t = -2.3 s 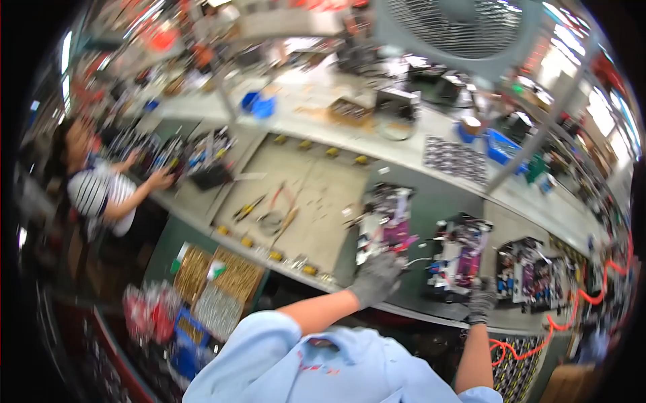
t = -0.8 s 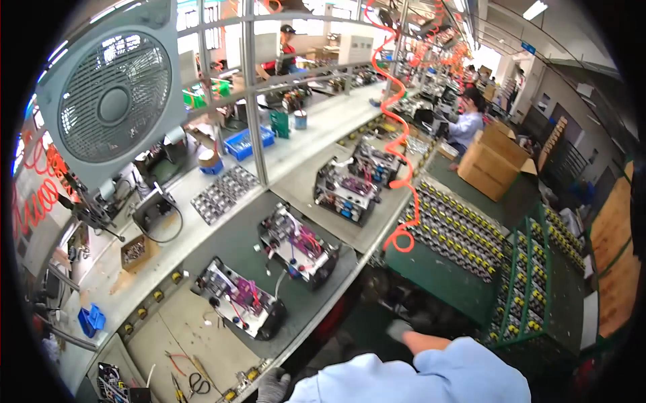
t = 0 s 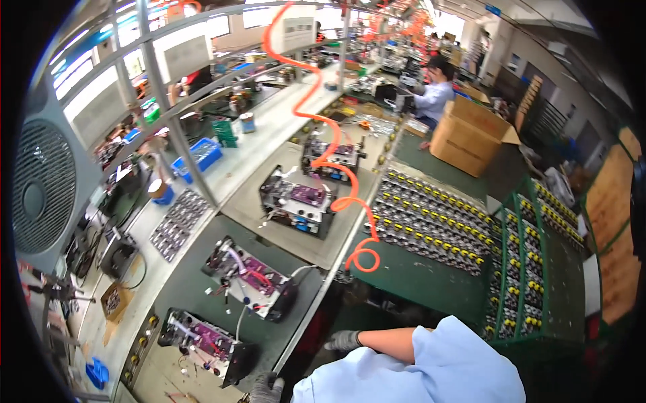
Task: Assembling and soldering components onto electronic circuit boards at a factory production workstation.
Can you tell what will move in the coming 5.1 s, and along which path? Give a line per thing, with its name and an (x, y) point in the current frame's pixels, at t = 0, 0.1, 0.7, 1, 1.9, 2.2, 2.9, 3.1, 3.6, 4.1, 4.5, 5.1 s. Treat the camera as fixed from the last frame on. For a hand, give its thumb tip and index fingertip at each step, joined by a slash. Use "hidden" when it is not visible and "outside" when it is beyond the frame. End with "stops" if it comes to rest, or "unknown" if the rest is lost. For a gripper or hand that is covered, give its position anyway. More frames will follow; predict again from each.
pneumatic screwdriver with orange coiled hose: (344, 276) (344, 276) (343, 283) (341, 286) outside outside outside outside (278, 401) outside outside outside
left hand: (283, 380)/(278, 374) (290, 376)/(285, 370) (303, 375)/(295, 371) (301, 382)/(294, 377) (289, 401)/(270, 385) outside outside outside outside outside outside outside
right hand: (325, 349)/(331, 346) (331, 338)/(338, 336) (344, 293)/(350, 273) (338, 290)/(343, 279) outside/(254, 401) outside outside outside outside outside outside outside

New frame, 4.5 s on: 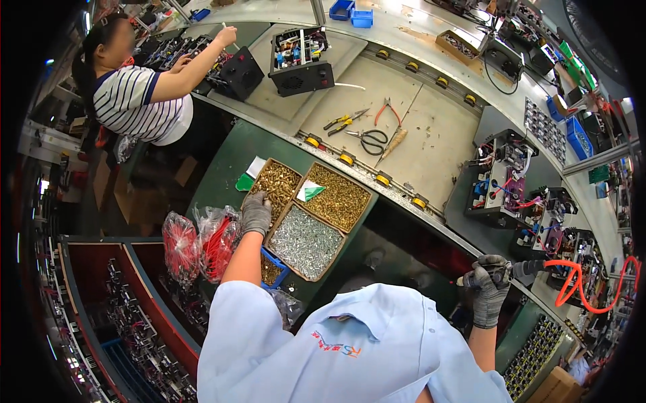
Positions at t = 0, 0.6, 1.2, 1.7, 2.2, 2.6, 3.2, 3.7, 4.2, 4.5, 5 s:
pneumatic screwdriver with orange coiled hose: (498, 274) (508, 273) (542, 275) (596, 266) (601, 252) (601, 233) (605, 226) (594, 235) (588, 234) (586, 235) (590, 226)
handful of brass screws: (261, 194) (253, 199) (453, 209) hidden hidden hidden hidden hidden hidden hidden hidden
left hand: (268, 201)/(263, 194) (250, 195)/(252, 191) (460, 196)/(455, 204) (523, 203)/(516, 202) (527, 173)/(525, 181) (525, 162)/(524, 172) (520, 156)/(518, 168) (515, 154)/(510, 163) (501, 183)/(491, 179) (500, 188)/(490, 183) (515, 190)/(506, 186)
right hand: (479, 269)/(489, 259) (488, 266)/(495, 259) (528, 268)/(533, 262) (596, 257)/(595, 244) (599, 236)/(601, 230) (598, 217)/(597, 206) (603, 209)/(600, 200) (598, 236)/(604, 232) (591, 231)/(598, 229) (585, 229)/(595, 226) (587, 214)/(594, 212)

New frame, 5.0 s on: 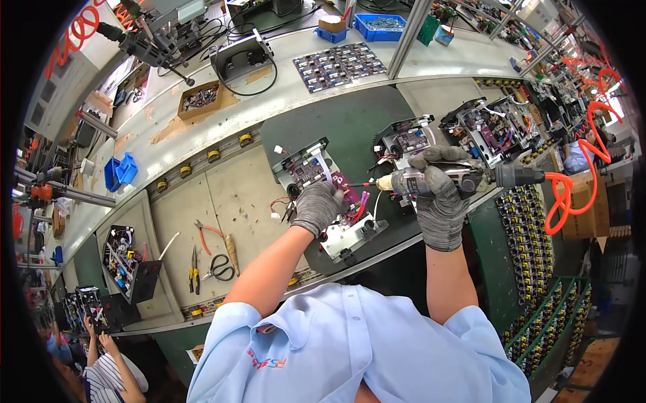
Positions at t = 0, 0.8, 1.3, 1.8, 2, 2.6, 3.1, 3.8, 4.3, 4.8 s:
pneumatic screwdriver with orange coiled hose: (450, 179) (396, 151) (331, 144) (347, 136) (364, 125) (492, 224) (432, 219) (451, 239) (449, 242) (429, 233)
left hand: (343, 193)/(333, 197) (339, 191)/(333, 196) (331, 197)/(326, 189) (338, 193)/(330, 187) (320, 181)/(313, 181) (319, 155)/(306, 149) (322, 179)/(306, 179) (340, 181)/(324, 179) (311, 190)/(320, 202) (309, 235)/(316, 240)
right hand: (431, 174)/(443, 151) (360, 151)/(366, 138) (319, 154)/(321, 144) (330, 150)/(326, 138) (340, 139)/(345, 123) (467, 218)/(485, 197) (395, 219)/(409, 200) (413, 239)/(429, 213) (415, 250)/(433, 221) (402, 243)/(417, 209)

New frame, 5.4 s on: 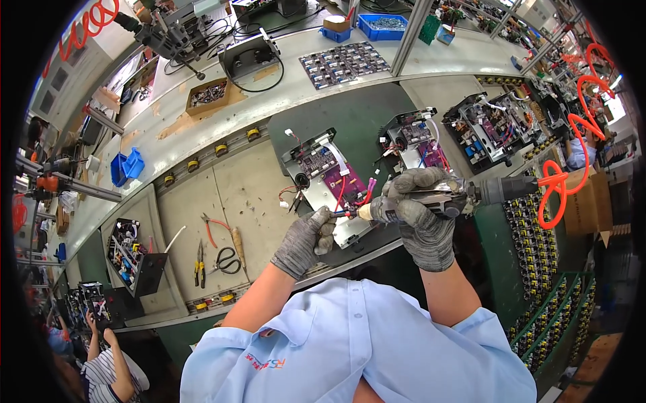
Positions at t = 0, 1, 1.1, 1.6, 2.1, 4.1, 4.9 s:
pneumatic screwdriver with orange coiled hose: (436, 200) (410, 161) (401, 159) (380, 151) (352, 153) (535, 184) (541, 162)
left hand: (323, 207)/(332, 221) (332, 201)/(326, 203) (333, 201)/(326, 204) (341, 201)/(335, 206) (340, 200)/(333, 203) (422, 196)/(420, 183) (432, 193)/(434, 199)
right hand: (406, 206)/(421, 177) (378, 161)/(387, 144) (372, 160)/(381, 144) (343, 168)/(348, 147) (326, 173)/(326, 155) (528, 190)/(523, 176) (537, 169)/(526, 153)

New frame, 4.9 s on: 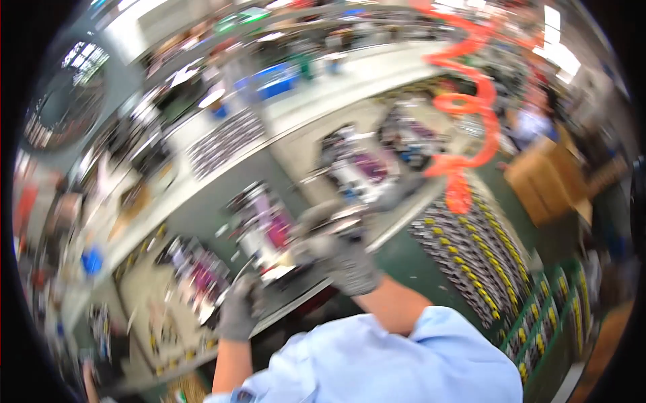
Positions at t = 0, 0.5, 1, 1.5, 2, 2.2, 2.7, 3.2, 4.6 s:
pneumatic screwdriver with orange coiled hose: (341, 224) (311, 232) (318, 214) (324, 206) (289, 211) (282, 209) (262, 202) (252, 222) (337, 233)
left hand: (248, 282)/(257, 287) (240, 283)/(256, 291) (247, 259)/(264, 274) (269, 246)/(264, 246) (272, 246)/(267, 248) (273, 245)/(268, 250) (276, 248)/(273, 250) (265, 251)/(257, 248) (245, 272)/(258, 275)
right hand: (313, 246)/(311, 221) (295, 255)/(299, 216) (306, 230)/(313, 195) (306, 216)/(318, 185) (263, 220)/(272, 200) (258, 219)/(263, 200) (244, 223)/(245, 207) (242, 239)/(238, 221) (309, 249)/(320, 219)

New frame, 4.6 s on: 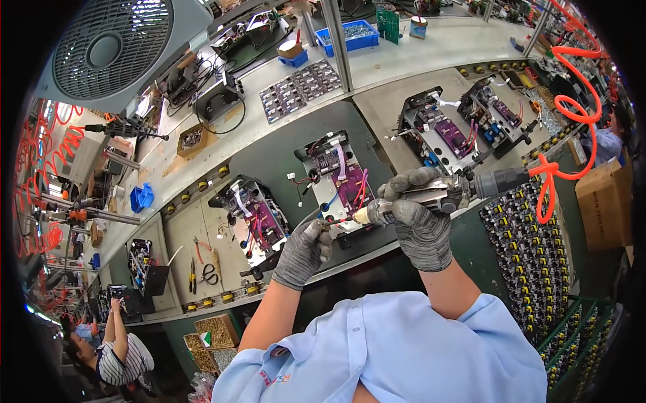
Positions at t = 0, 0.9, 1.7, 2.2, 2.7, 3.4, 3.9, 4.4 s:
pneumatic screwdriver with orange coiled hose: (432, 197) (425, 181) (449, 162) (451, 157) (437, 151) (397, 145) (363, 124) (349, 129)
left hand: (314, 220)/(326, 226) (323, 217)/(332, 230) (339, 234)/(346, 223) (351, 198)/(345, 198) (353, 186)/(346, 188) (351, 186)/(344, 188) (354, 187)/(345, 191) (344, 178)/(340, 178)
right hand: (400, 208)/(416, 178) (399, 204)/(407, 166) (445, 167)/(456, 138) (435, 162)/(454, 137) (409, 151)/(424, 135) (360, 152)/(370, 133) (339, 143)/(340, 127) (333, 143)/(334, 127)

